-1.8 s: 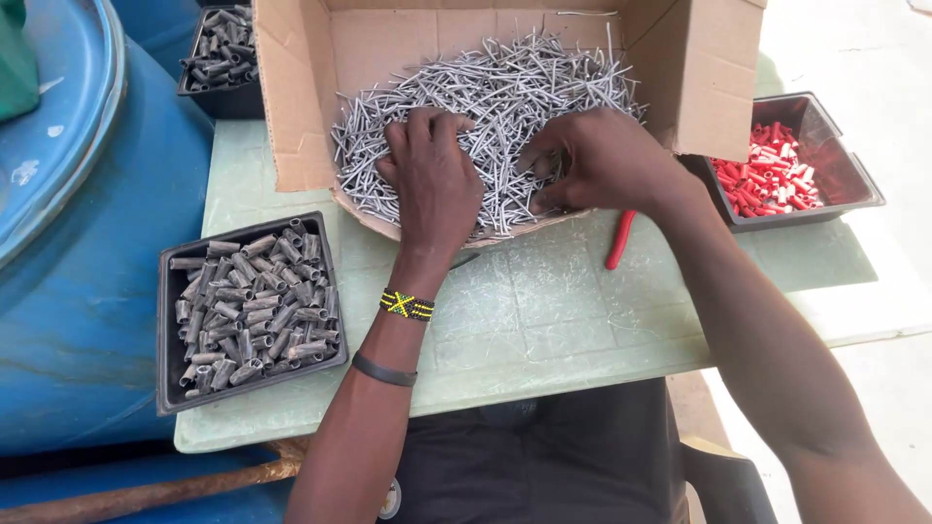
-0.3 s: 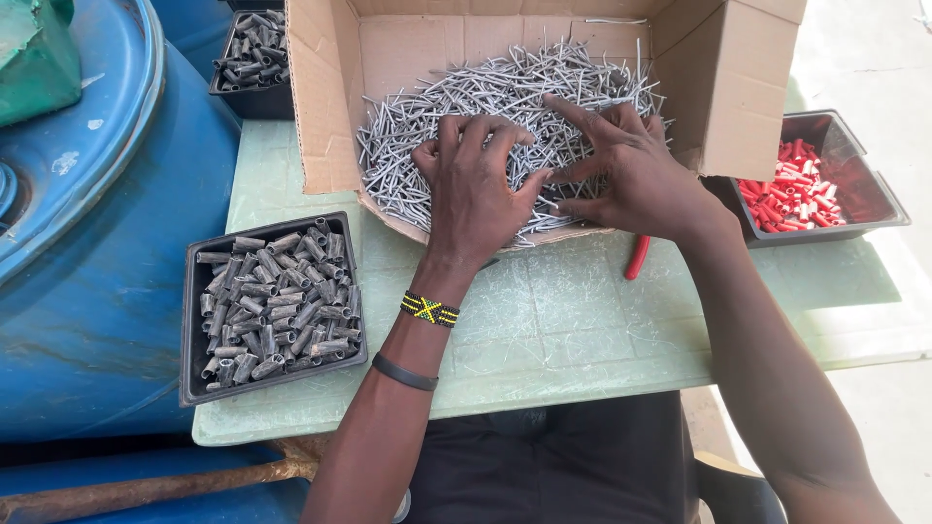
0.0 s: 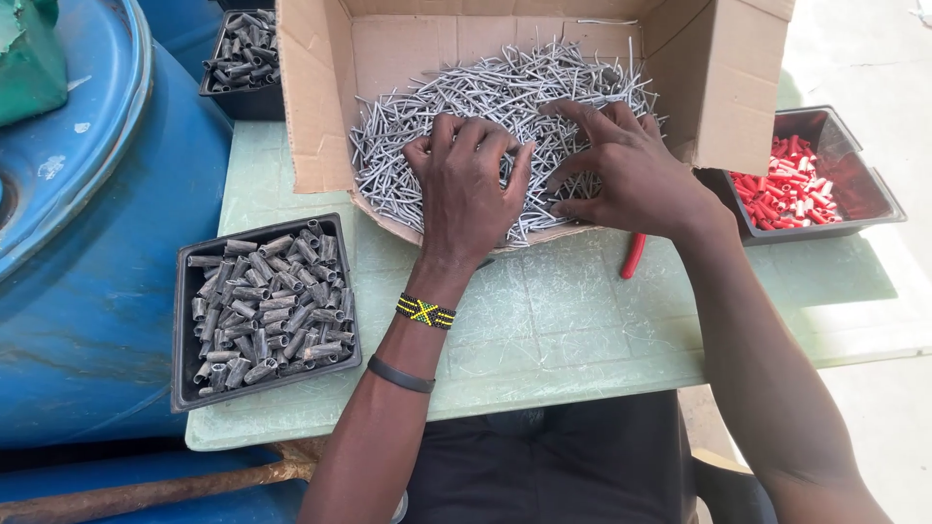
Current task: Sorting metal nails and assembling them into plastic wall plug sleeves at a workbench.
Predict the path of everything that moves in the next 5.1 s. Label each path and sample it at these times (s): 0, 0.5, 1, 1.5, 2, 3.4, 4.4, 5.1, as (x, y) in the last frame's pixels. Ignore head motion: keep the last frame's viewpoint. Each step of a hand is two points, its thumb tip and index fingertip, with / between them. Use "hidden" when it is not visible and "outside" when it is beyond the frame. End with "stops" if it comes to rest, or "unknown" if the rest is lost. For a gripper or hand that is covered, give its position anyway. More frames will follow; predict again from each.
small red plastic sleeve: hidden hidden hidden hidden hidden (528, 169) hidden (531, 125)
dark grey plastic sleeve: hidden hidden hidden hidden hidden (535, 187) (539, 154) hidden
left hand: (533, 146)/(515, 148) (531, 141)/(514, 155) (536, 152)/(520, 161) (539, 177)/(521, 160) (520, 176)/(516, 167) (471, 138)/(465, 128) (518, 156)/(535, 141) (528, 132)/(530, 123)
right hand: (555, 215)/(553, 197) (561, 190)/(533, 134) (546, 198)/(538, 165) (529, 177)/(535, 148) (542, 201)/(536, 176) (551, 166)/(551, 162) (538, 171)/(545, 147) (523, 152)/(517, 143)

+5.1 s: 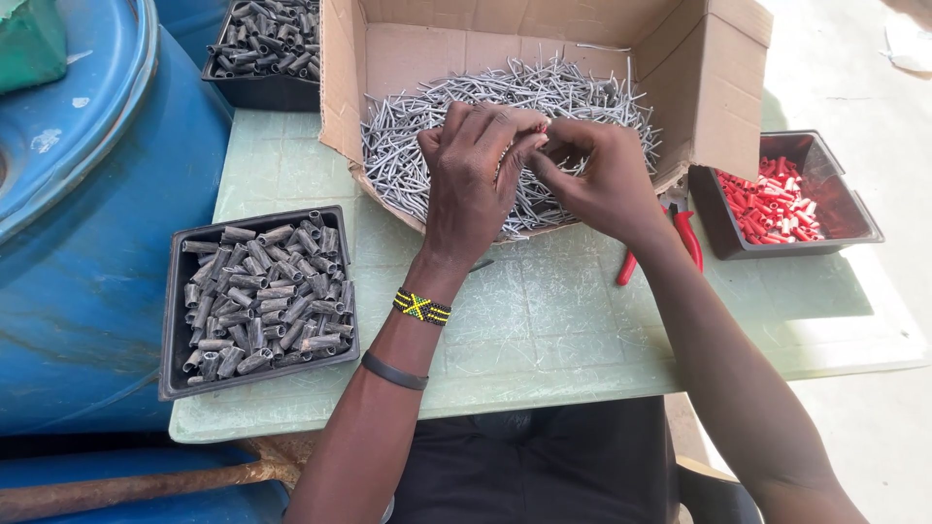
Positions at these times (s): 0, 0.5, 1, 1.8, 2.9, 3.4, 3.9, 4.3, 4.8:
small red plastic sleeve: (545, 128) (550, 138) (496, 107) (486, 117) (566, 159) (819, 161) hidden hidden hidden
left hand: (543, 134)/(545, 125) (545, 147)/(544, 133) (492, 121)/(498, 108) (487, 126)/(482, 122) (560, 166)/(552, 161) (540, 178)/(547, 169) (482, 137)/(500, 129) (467, 141)/(486, 132) (466, 148)/(481, 137)
right hand: (533, 154)/(527, 145) (543, 138)/(536, 159) (529, 171)/(523, 158) (291, 262)/(260, 235) (580, 159)/(573, 146) (835, 163)/(823, 154) (567, 215)/(529, 147) (554, 224)/(509, 168) (553, 203)/(522, 167)

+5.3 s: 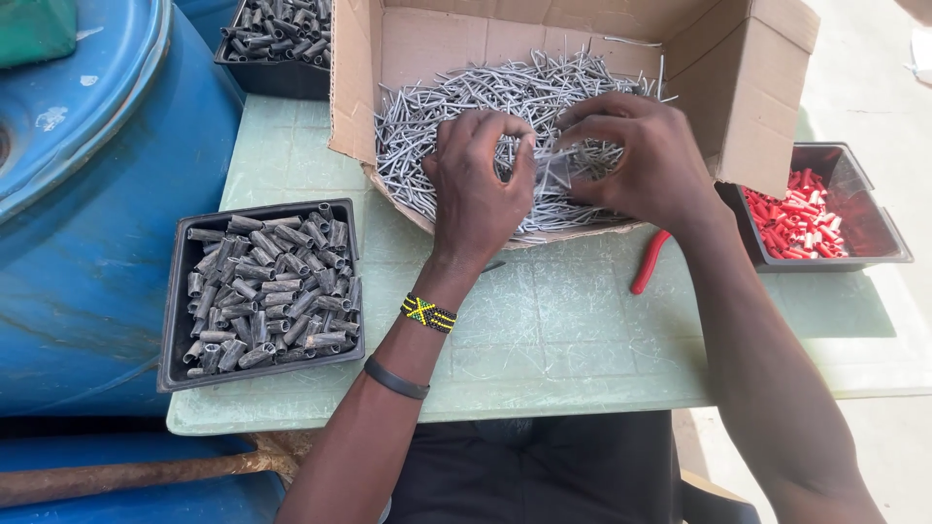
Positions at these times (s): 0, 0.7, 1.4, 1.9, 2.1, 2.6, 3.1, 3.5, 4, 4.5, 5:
dark grey plastic sleeve: hidden (563, 191) (575, 140) (646, 73) (570, 116) (293, 253) (192, 324) hidden hidden hidden hidden
left hand: (528, 146)/(529, 139) (514, 166)/(536, 146) (554, 168)/(544, 162) (542, 167)/(535, 169) (542, 173)/(537, 167) (547, 167)/(539, 167) (542, 169)/(536, 171) (531, 163)/(530, 170) (537, 143)/(532, 157) (510, 138)/(522, 145) (522, 151)/(525, 159)
right hand: (582, 165)/(561, 139) (596, 150)/(581, 147) (570, 149)/(574, 132) (661, 65)/(648, 90) (571, 137)/(566, 118) (261, 272)/(283, 265) (177, 307)/(173, 302) (358, 304)/(340, 292) (553, 234)/(546, 130) (553, 202)/(544, 137) (552, 231)/(539, 140)

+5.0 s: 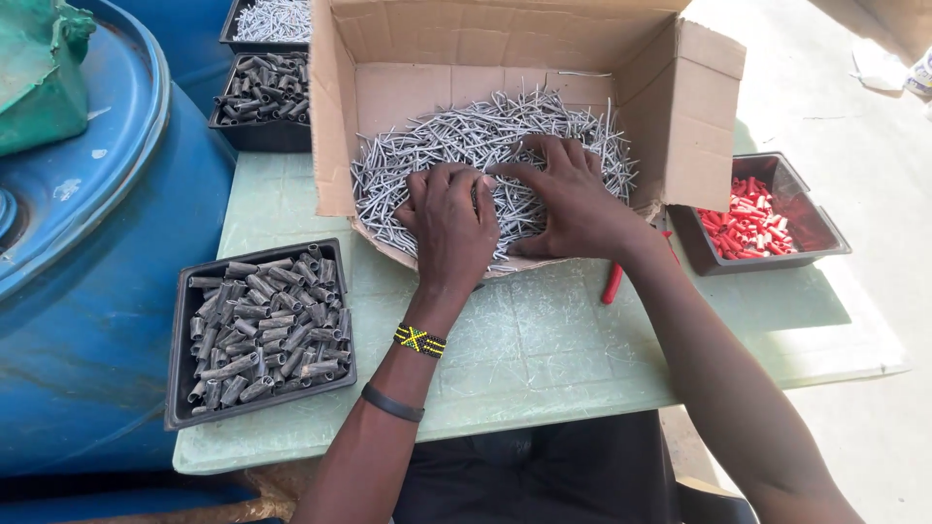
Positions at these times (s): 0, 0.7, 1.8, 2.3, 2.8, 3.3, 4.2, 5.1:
dark grey plastic sleeve: hidden hidden hidden hidden (539, 208) (534, 211) (544, 138) (300, 284)
left hand: (483, 185)/(487, 191) (509, 199)/(492, 180) (514, 221)/(482, 157) (484, 206)/(481, 163) (480, 203)/(482, 172) (483, 204)/(482, 169) (518, 208)/(512, 192) (507, 222)/(515, 206)
right hand: (518, 253)/(498, 174) (527, 180)/(515, 125) (530, 162)/(514, 131) (515, 232)/(513, 210) (524, 231)/(523, 218) (520, 230)/(520, 215) (530, 152)/(538, 134) (312, 272)/(300, 276)

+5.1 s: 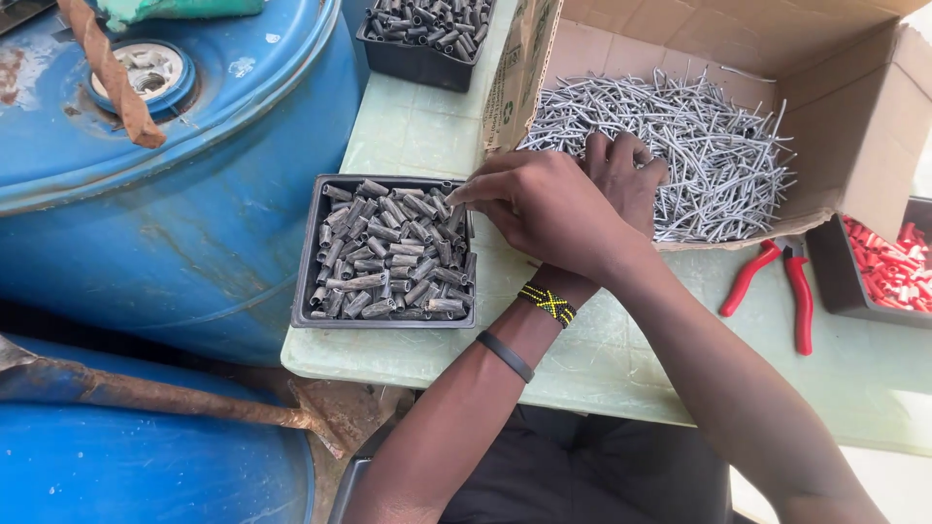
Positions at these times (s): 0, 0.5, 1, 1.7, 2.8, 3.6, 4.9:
dark grey plastic sleeve: hidden hidden hidden hidden hidden (779, 95) (398, 228)
left hand: (637, 205)/(655, 190) (642, 191)/(651, 189) (644, 166)/(653, 165) (652, 167)/(656, 163) (654, 168)/(653, 168) (652, 172)/(651, 167) (642, 180)/(638, 178)
right hand: (469, 206)/(456, 208) (548, 201)/(528, 200) (779, 88)/(778, 100) (874, 43)/(796, 44) (776, 137)/(746, 102) (758, 100)/(780, 90) (407, 238)/(414, 218)

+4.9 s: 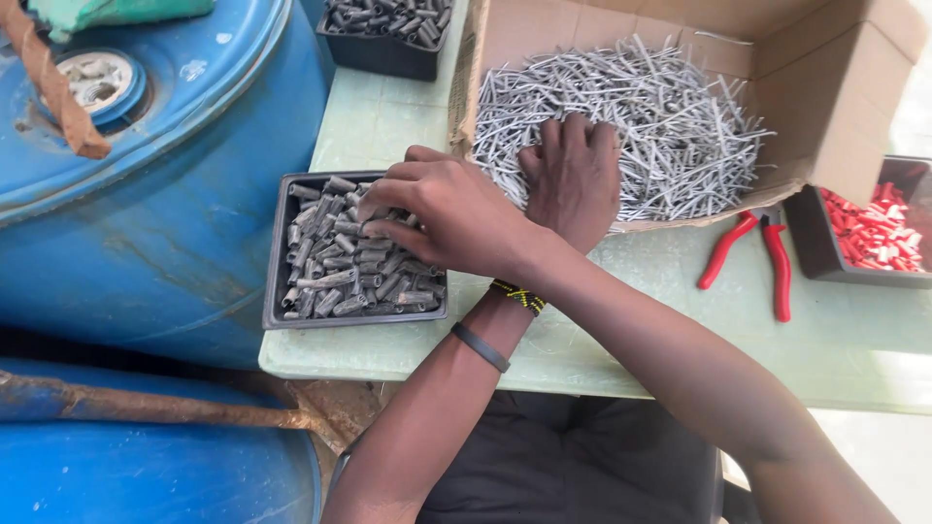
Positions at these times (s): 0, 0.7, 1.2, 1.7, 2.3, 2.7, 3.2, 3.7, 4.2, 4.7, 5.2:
small bunch of metal nails: hidden hidden hidden hidden (530, 93) (569, 54) hidden hidden hidden hidden hidden
left hand: (609, 157)/(604, 155) (608, 183)/(602, 184) (641, 169)/(618, 179) (630, 181)/(617, 173) (608, 193)/(606, 189) (628, 171)/(625, 163) (602, 192)/(609, 183) (601, 194)/(597, 211) (610, 192)/(603, 205) stops
right hand: (366, 230)/(372, 210) (496, 157)/(479, 116) (524, 137)/(527, 99) (540, 118)/(518, 70) (539, 104)/(517, 97) (551, 68)/(547, 55) (560, 83)/(521, 67) (512, 151)/(501, 145) (513, 154)/(499, 138) (497, 147)/(501, 129) (496, 169)/(490, 155)

